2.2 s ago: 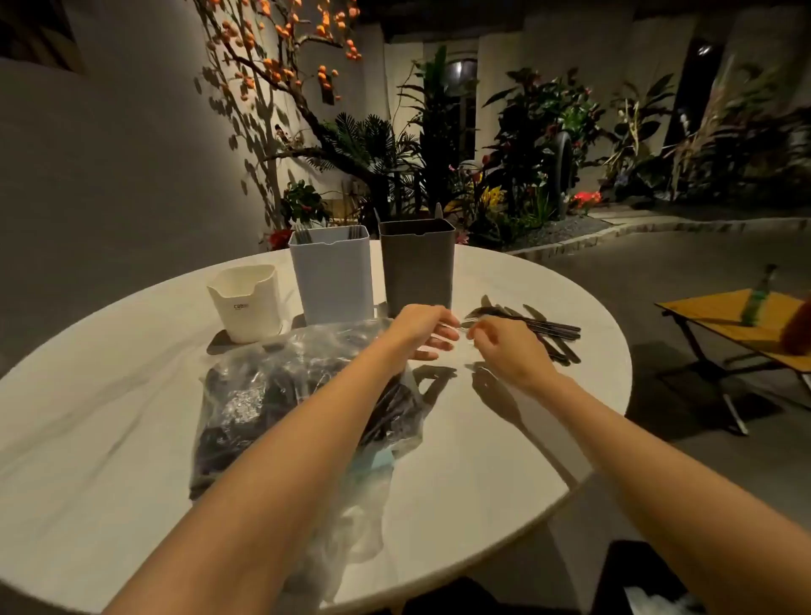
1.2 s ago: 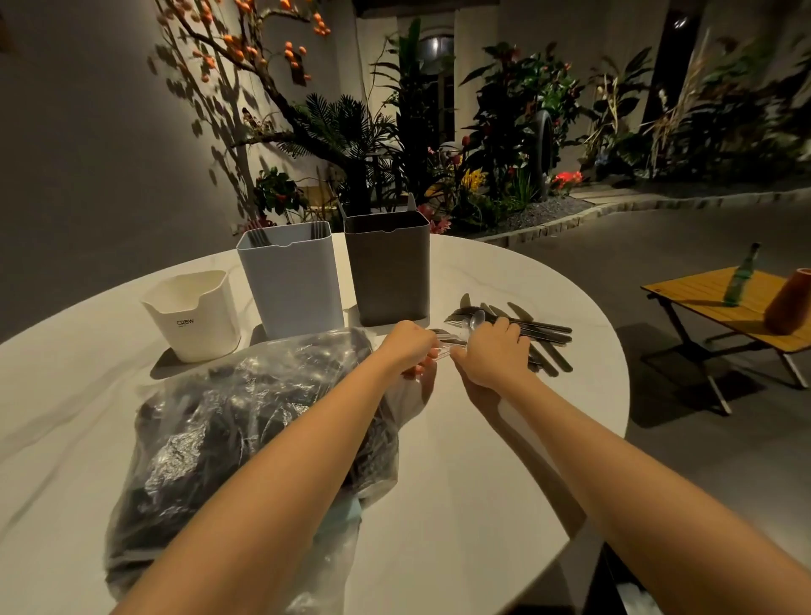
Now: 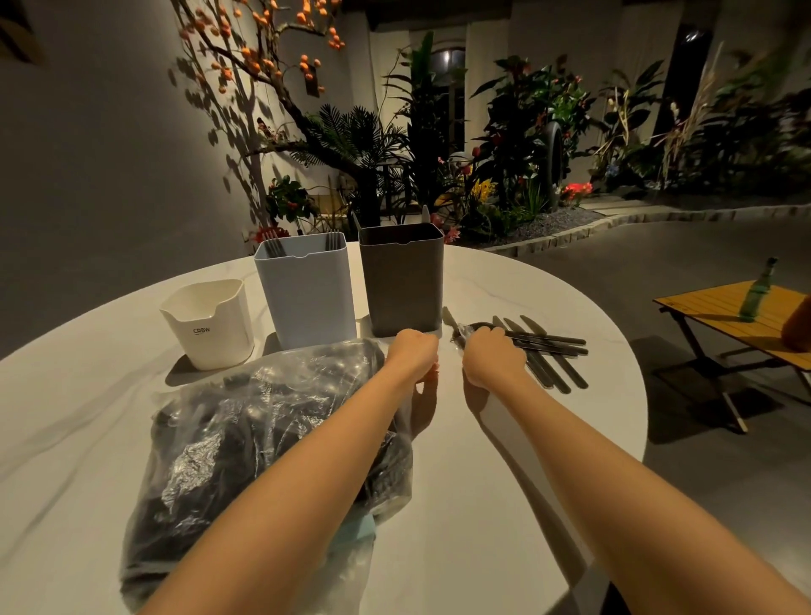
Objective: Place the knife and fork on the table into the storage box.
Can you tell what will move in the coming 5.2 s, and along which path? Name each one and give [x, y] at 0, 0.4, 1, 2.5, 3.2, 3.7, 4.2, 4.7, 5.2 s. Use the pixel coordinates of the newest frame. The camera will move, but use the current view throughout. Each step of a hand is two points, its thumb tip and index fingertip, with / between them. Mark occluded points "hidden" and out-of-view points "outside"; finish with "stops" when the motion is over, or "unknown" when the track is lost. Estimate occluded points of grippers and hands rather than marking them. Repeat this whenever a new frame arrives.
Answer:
black plastic knife: [468, 342] [466, 344] [479, 315] [401, 281] [404, 305] [392, 294] [400, 257] [419, 182] hidden
black plastic forks: [464, 346] [463, 347] [487, 341] [407, 336] [406, 356] [402, 342] [386, 310] [365, 275] [349, 244]
clear plastic spoons: [461, 339] [460, 354] [482, 330] [456, 318] [434, 325] [432, 309] [421, 262] [441, 187] [406, 223]
left hand: [431, 340]/[435, 348] [438, 344]/[443, 348] [448, 318]/[446, 329] [412, 268]/[414, 275] [430, 289]/[418, 304] [383, 291]/[401, 292] [390, 246]/[421, 266] [356, 218]/[371, 230] [350, 207]/[355, 218]
right hand: [472, 352]/[483, 338] [480, 365]/[481, 356] [474, 331]/[468, 340] [430, 302]/[417, 306] [418, 324]/[407, 326] [420, 308]/[407, 329] [389, 250]/[387, 271] [416, 179]/[410, 187] [393, 231]/[385, 240]

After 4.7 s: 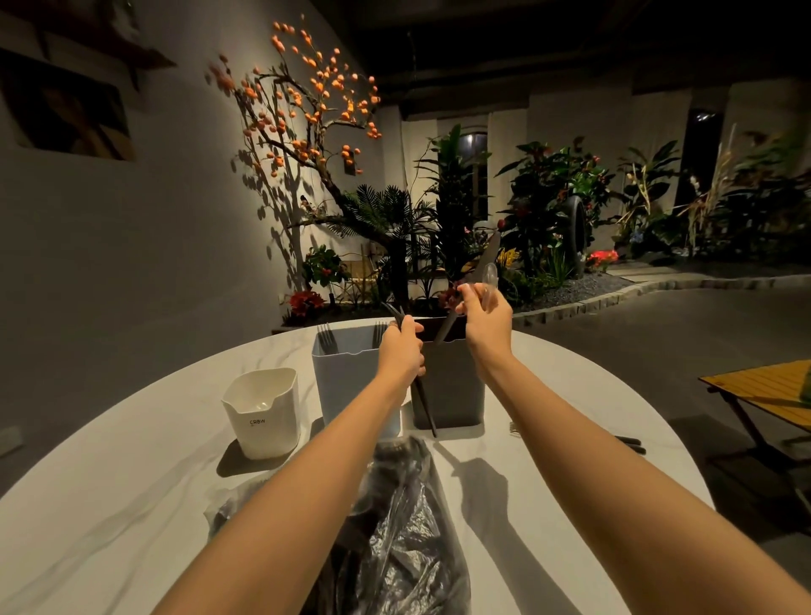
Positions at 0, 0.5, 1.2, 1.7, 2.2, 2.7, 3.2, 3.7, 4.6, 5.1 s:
black plastic forks: [416, 373] [399, 341] [340, 310] hidden hidden hidden hidden hidden hidden hidden
clear plastic spoons: [489, 294] [453, 321] [407, 314] [392, 324] [374, 338] [329, 358] [311, 370] [292, 379] [271, 381] [269, 377]
left hand: [408, 319]/[422, 329] [402, 307]/[405, 314] [329, 275]/[332, 287] [367, 307]/[367, 302] [365, 321]/[374, 344] [332, 342]/[345, 348] [277, 357]/[290, 363] [287, 368]/[288, 372] [257, 374]/[270, 378] [248, 360]/[279, 384]
right hand: [466, 286]/[460, 293] [440, 328]/[433, 337] [399, 310]/[384, 322] [376, 319]/[364, 337] [350, 344]/[343, 357] [317, 372]/[311, 393] [308, 380]/[314, 390] [302, 391]/[296, 401] [264, 375]/[274, 391] [263, 373]/[271, 372]

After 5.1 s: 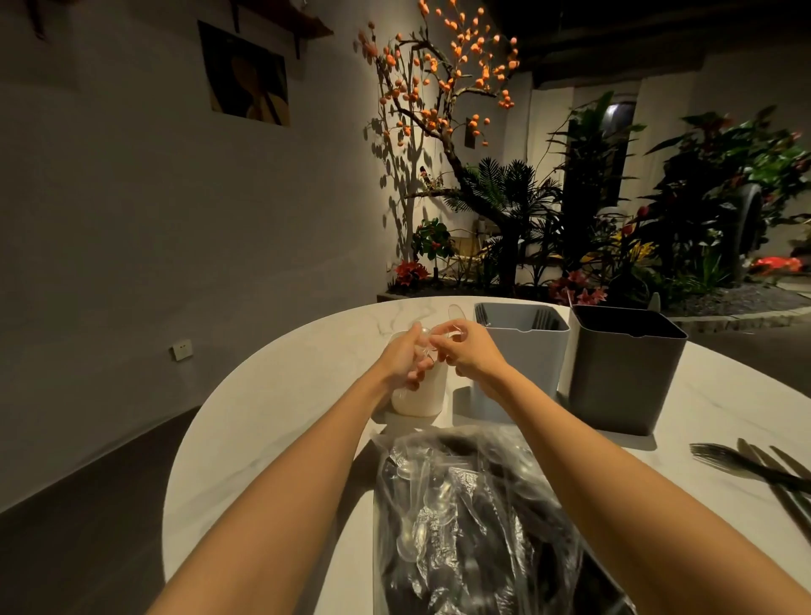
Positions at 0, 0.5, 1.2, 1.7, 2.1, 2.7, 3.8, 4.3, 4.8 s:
clear plastic spoons: [433, 340] [421, 314] [411, 332] [408, 340] hidden hidden hidden hidden hidden
bunch of black plastic knives: [786, 486] [786, 486] [786, 486] [786, 486] [786, 486] [786, 486] [793, 503] [769, 495] [747, 468]
black plastic forks: [767, 472] [767, 472] [767, 472] [767, 472] [767, 472] [767, 472] [764, 469] [736, 474] [715, 448]
left hand: [417, 320]/[442, 349] [413, 302]/[424, 315] [405, 325]/[415, 327] [399, 323]/[406, 319] [419, 312]/[430, 322] [519, 384]/[529, 419] [732, 472]/[733, 470] [720, 475]/[741, 484] [731, 449]/[738, 469]
right hand: [430, 334]/[433, 335] [430, 302]/[430, 306] [416, 329]/[417, 327] [417, 329]/[415, 325] [448, 312]/[444, 321] [537, 379]/[538, 404] [754, 494]/outside [782, 506]/[780, 489] [740, 461]/[738, 457]

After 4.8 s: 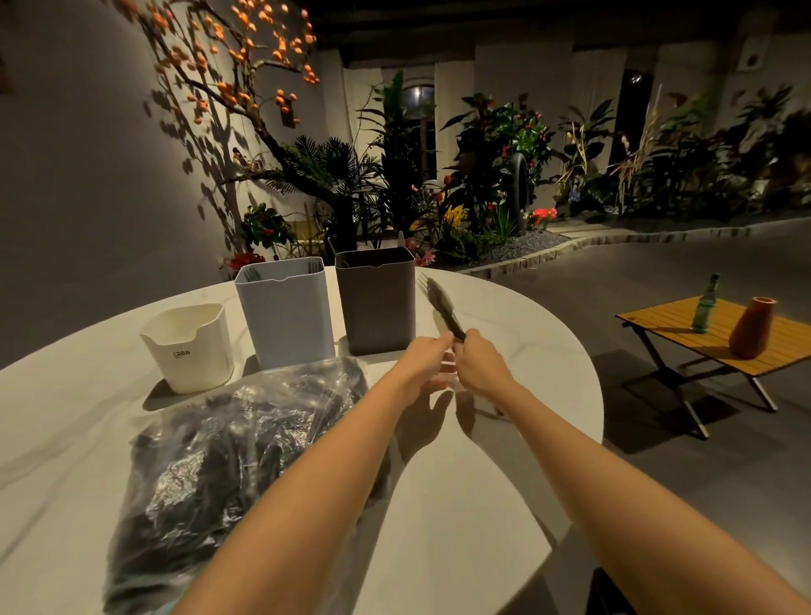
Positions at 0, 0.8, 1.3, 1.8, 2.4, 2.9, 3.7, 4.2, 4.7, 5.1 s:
bunch of black plastic knives: [468, 349] [403, 354] [396, 353] [415, 351] [389, 356] [371, 359] [376, 318] [363, 211] [365, 199] hidden
black plastic forks: [465, 345] [399, 349] [382, 342] [357, 343] [368, 350] [368, 358] [344, 326] [326, 277] [327, 264] [317, 251]
left hand: [448, 336]/[456, 350] [361, 301]/[374, 310] [317, 300]/[340, 299] [323, 306]/[346, 305] [342, 317]/[355, 322] [351, 298]/[362, 319] [322, 275]/[330, 277] [303, 222]/[319, 224] [299, 211]/[311, 209] [285, 198]/[284, 195]
right hand: [453, 343]/[457, 342] [381, 336]/[390, 369] [389, 356]/[391, 377] [398, 324]/[389, 349] [367, 344]/[374, 354] [369, 354]/[373, 349] [358, 295]/[357, 307] [350, 205]/[345, 214] [356, 199]/[350, 198] [321, 239]/[329, 234]

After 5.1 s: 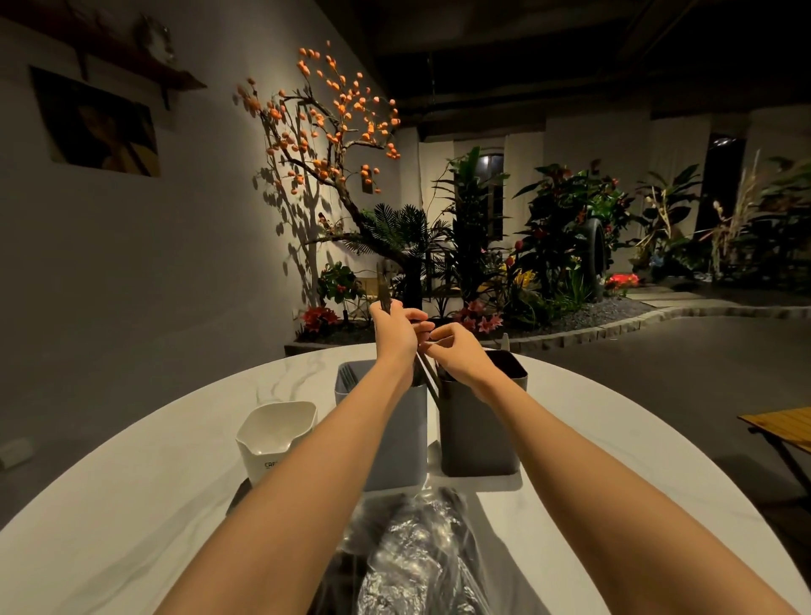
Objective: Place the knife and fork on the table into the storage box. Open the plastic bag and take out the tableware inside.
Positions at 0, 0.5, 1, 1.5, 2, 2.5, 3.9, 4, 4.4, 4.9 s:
black plastic forks: [408, 342] [369, 346] hidden hidden hidden hidden hidden hidden hidden hidden
clear plastic bag of black tableware: [403, 558] [403, 558] [403, 558] [403, 558] [403, 558] [403, 558] [403, 558] [403, 558] [389, 573] [386, 584]
left hand: [391, 302]/[390, 298] [369, 310]/[374, 310] [372, 333]/[377, 335] [360, 369]/[371, 374] [359, 478]/[370, 483] [345, 580]/[361, 587] outside outside outside outside
right hand: [422, 343]/[430, 336] [416, 327]/[400, 336] [400, 336]/[385, 345] [372, 375]/[375, 381] [375, 486]/[378, 499] [361, 614]/[359, 614] outside outside outside outside

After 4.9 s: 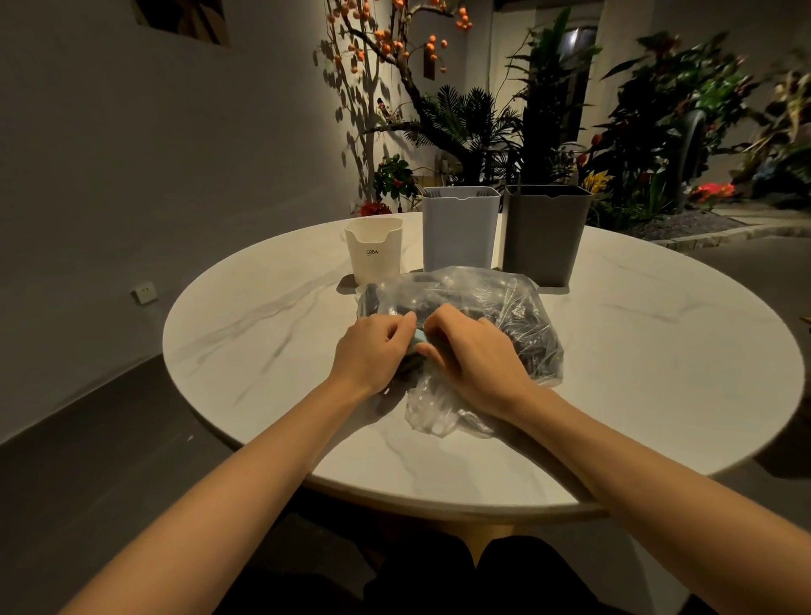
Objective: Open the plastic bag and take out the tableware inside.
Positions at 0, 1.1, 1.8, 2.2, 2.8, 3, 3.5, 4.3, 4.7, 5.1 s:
light blue bag clip: [419, 339] [438, 310] [467, 279] [481, 270] [492, 217] [483, 216] [443, 225] [393, 253] [383, 259] [329, 305]
left hand: [414, 309]/[403, 354] [424, 279]/[434, 295] [440, 245]/[448, 274] [436, 250]/[459, 263] [458, 234]/[465, 263] [463, 234]/[475, 265] [446, 254]/[448, 251] [389, 273]/[387, 287] [378, 278]/[369, 294] [336, 310]/[317, 320]
right hand: [413, 341]/[429, 340] [424, 313]/[438, 287] [459, 287]/[483, 297] [494, 286]/[503, 305] [504, 216]/[487, 240] [489, 216]/[472, 232] [447, 210]/[427, 227] [385, 252]/[382, 275] [378, 257]/[379, 280] [370, 279]/[371, 291]

